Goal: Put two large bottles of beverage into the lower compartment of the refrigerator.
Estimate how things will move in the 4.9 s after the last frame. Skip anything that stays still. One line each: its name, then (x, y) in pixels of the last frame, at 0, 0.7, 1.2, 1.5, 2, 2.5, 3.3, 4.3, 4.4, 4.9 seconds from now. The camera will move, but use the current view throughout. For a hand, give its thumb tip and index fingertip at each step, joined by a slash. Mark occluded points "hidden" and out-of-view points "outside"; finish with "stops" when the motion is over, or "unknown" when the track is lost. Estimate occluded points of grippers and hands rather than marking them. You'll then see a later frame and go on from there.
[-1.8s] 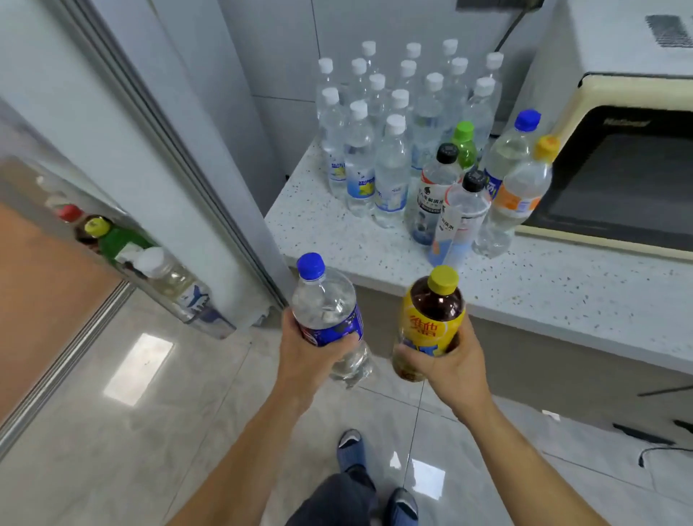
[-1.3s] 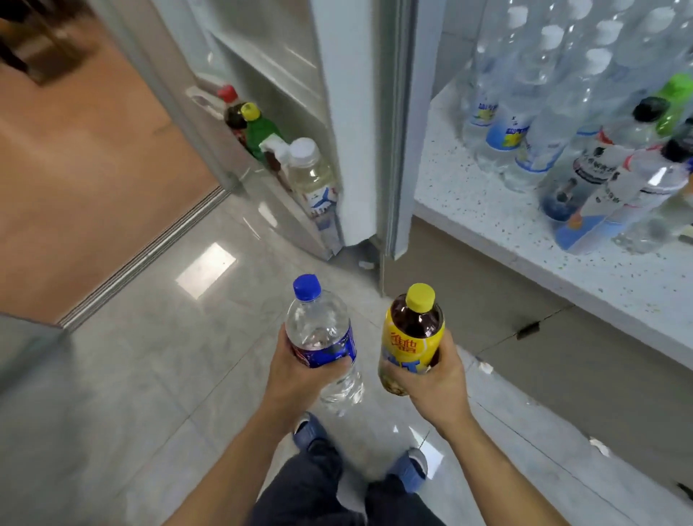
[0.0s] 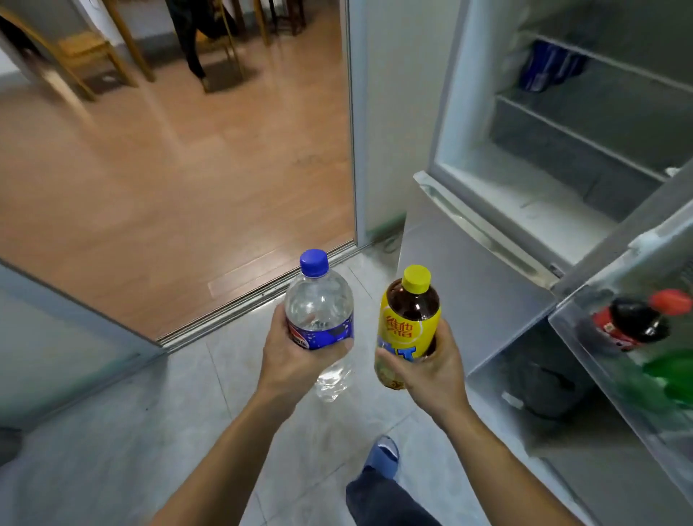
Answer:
clear Pepsi bottle with blue cap: (322, 325) (413, 160) (459, 122) (488, 95) (508, 106) (508, 100) (466, 126) (468, 151) (481, 138) (539, 91)
iced tea bottle with yellow label: (406, 328) (485, 201) (521, 164) (545, 157) (544, 142) (534, 126) (516, 162) (520, 177) (535, 157) (576, 103)
left hand: (353, 349)/(312, 295) (422, 185)/(418, 159) (466, 148)/(462, 127) (497, 124)/(486, 97) (512, 132)/(510, 107) (551, 68)/(551, 40) (463, 129)/(470, 110) (457, 141)/(453, 160) (467, 133)/(464, 148) (539, 79)/(519, 92)
right hand: (376, 352)/(408, 309) (454, 219)/(490, 202) (488, 179)/(531, 172) (509, 168)/(550, 166) (514, 153)/(552, 152) (559, 73)/(603, 98) (514, 155)/(539, 165) (502, 182)/(507, 191) (514, 163)/(523, 171) (557, 100)/(567, 112)

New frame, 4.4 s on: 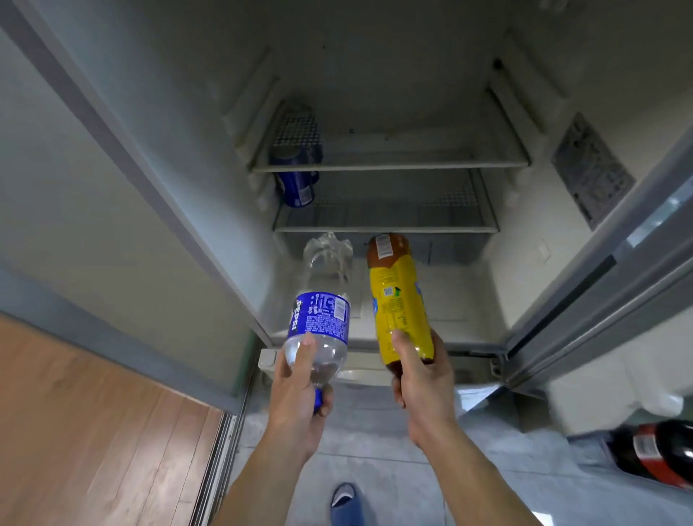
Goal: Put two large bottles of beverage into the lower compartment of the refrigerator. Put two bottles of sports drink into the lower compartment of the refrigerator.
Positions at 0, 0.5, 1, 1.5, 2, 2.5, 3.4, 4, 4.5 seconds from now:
clear Pepsi bottle with blue cap: (321, 313) (325, 216) (327, 202) (332, 173) (332, 182) (332, 182) hidden hidden hidden
iced tea bottle with yellow label: (398, 302) (374, 213) (370, 197) (374, 172) (375, 172) (375, 172) hidden hidden hidden
left hand: (311, 338)/(314, 341) (327, 220)/(304, 227) (324, 260)/(318, 219) (328, 222)/(324, 178) (341, 267)/(331, 230) (421, 430)/(432, 402) outside outside outside
right hand: (393, 332)/(403, 326) (361, 228)/(376, 228) (345, 250)/(387, 209) (361, 215)/(391, 178) (365, 233)/(379, 209) (496, 444)/(491, 443) outside outside outside

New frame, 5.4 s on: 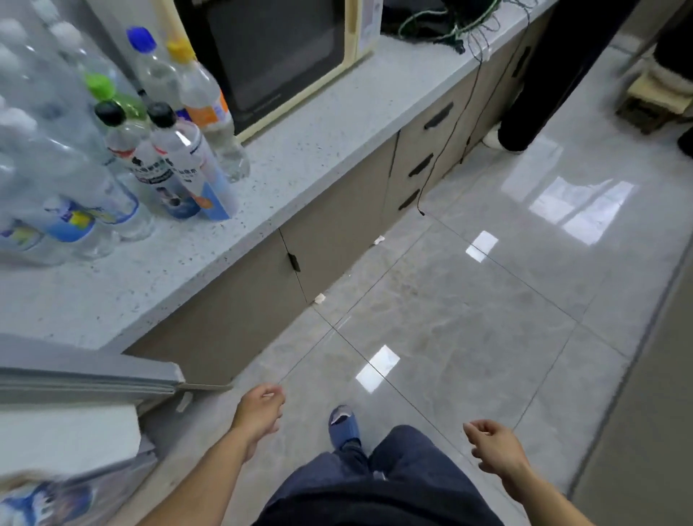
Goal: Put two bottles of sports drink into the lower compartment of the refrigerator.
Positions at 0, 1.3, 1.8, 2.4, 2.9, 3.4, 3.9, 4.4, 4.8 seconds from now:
black-capped sports drink, dark blue and white label: (149, 165) (149, 165) (146, 170) (161, 207) (164, 226) (254, 358) outside outside outside
black-capped sports drink, light blue and orange label: (195, 165) (195, 165) (204, 173) (213, 171) (236, 179) (287, 272) (267, 456) outside outside
left hand: (279, 393)/(283, 396) (129, 142)/(77, 110) (107, 125)/(91, 111) (163, 173)/(90, 159) (189, 201)/(137, 192) (264, 324)/(231, 332) outside outside outside
right hand: (467, 431)/(467, 442) (170, 157)/(170, 113) (175, 164)/(173, 118) (183, 178)/(185, 128) (213, 183)/(214, 136) (279, 281)/(264, 242) (267, 504)/(228, 482) outside outside

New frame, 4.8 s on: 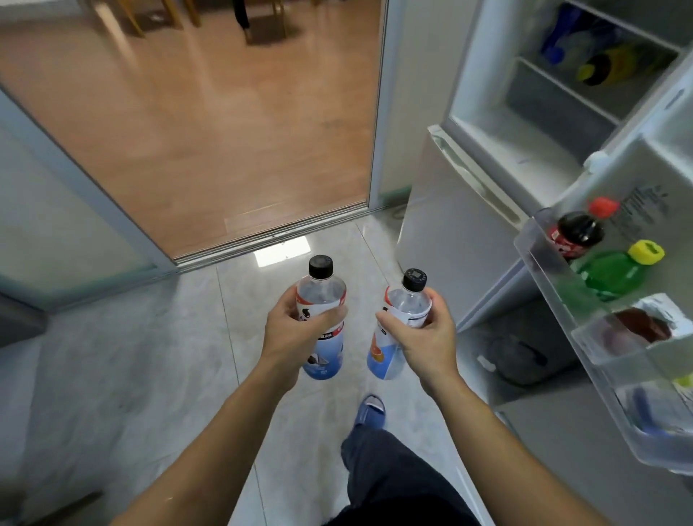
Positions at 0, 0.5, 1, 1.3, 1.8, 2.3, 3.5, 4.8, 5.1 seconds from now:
black-capped sports drink, dark blue and white label: (322, 320) (326, 183) (360, 114) (403, 97) (487, 81) (530, 93) (500, 98) (627, 58) (633, 60)
black-capped sports drink, light blue and orange label: (398, 325) (394, 177) (407, 133) (451, 128) (537, 123) (577, 116) (551, 123) (647, 78) (653, 78)
left hand: (338, 304)/(316, 282) (340, 177)/(327, 162) (374, 110)/(372, 104) (417, 94)/(421, 91) (499, 86)/(502, 69) (541, 96)/(544, 81) (491, 100)/(486, 104) (576, 95)/(601, 83) (584, 99)/(628, 76)
right hand: (381, 315)/(410, 288) (379, 170)/(403, 158) (398, 129)/(428, 121) (443, 122)/(476, 117) (526, 113)/(564, 117) (570, 104)/(609, 113) (539, 123)/(559, 137) (613, 92)/(641, 107) (621, 101)/(654, 100)

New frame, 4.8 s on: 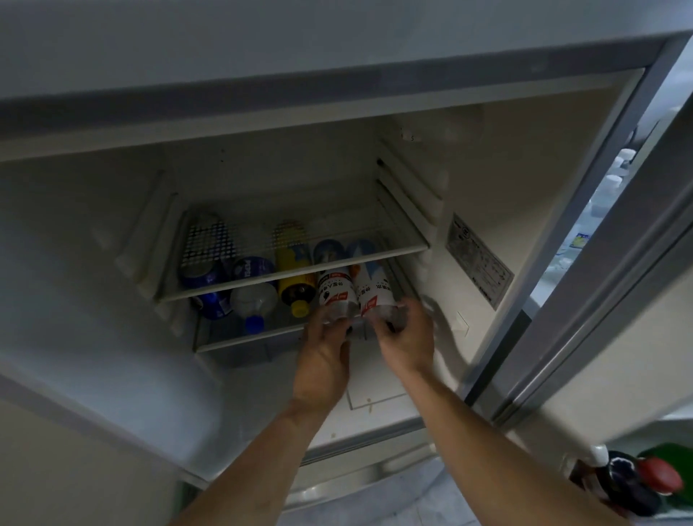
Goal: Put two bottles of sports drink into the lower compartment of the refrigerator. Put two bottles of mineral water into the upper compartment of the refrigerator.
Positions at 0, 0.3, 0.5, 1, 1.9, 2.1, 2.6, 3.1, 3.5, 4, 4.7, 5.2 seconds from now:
black-capped sports drink, dark blue and white label: (336, 284) (334, 277) (330, 258) (328, 252) (325, 258) (325, 258) hidden hidden hidden hidden hidden hidden
black-capped sports drink, light blue and orange label: (374, 284) (370, 277) (363, 257) (357, 248) (359, 252) (359, 252) hidden hidden hidden hidden hidden hidden
left hand: (345, 343)/(350, 318) (347, 333)/(354, 292) (340, 321)/(350, 274) (345, 323)/(343, 274) (335, 368)/(342, 358) (355, 408)/(361, 411) outside outside outside outside outside outside
right hand: (370, 314)/(393, 299) (376, 309)/(388, 286) (372, 300)/(378, 268) (368, 290)/(377, 258) (361, 336)/(360, 320) (391, 394)/(386, 391) outside outside outside outside outside outside

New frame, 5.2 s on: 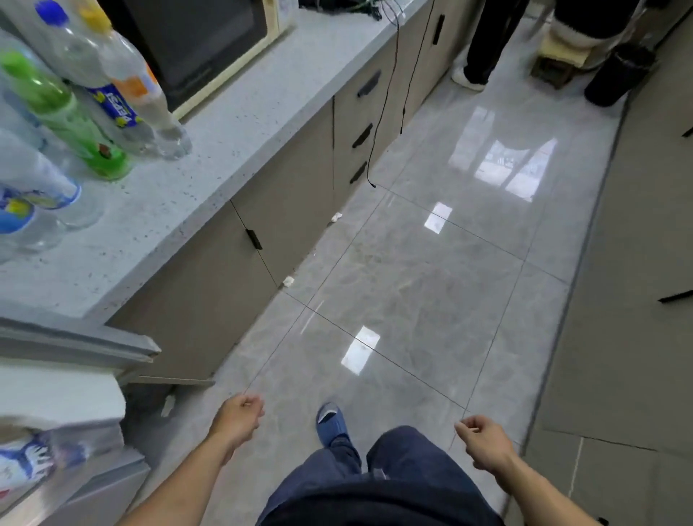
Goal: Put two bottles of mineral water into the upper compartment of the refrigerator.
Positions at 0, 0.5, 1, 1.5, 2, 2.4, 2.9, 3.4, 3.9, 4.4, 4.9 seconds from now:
white-capped mineral water bottle: (13, 212) (13, 212) (13, 212) (13, 212) (13, 212) (13, 212) outside (33, 213) (50, 229) (130, 280) (251, 344)
white-capped mineral water bottle: (38, 179) (38, 179) (38, 179) (38, 179) (38, 179) (38, 179) (45, 176) (105, 169) (124, 176) (191, 194) (246, 266)
left hand: (257, 401)/(263, 411) (264, 370)/(273, 378) (305, 408)/(316, 413) (268, 366)/(279, 369) (130, 253)/(139, 250) outside outside (7, 156)/outside (61, 184)/(14, 204) (115, 235)/(107, 244) (241, 290)/(240, 300)
right hand: (457, 429)/(461, 437) (446, 314)/(452, 317) (379, 262)/(385, 265) (355, 238)/(356, 235) (198, 204)/(202, 207) outside outside (36, 121)/(26, 99) (92, 181)/(86, 148) (162, 185)/(163, 185) (237, 247)/(222, 249)

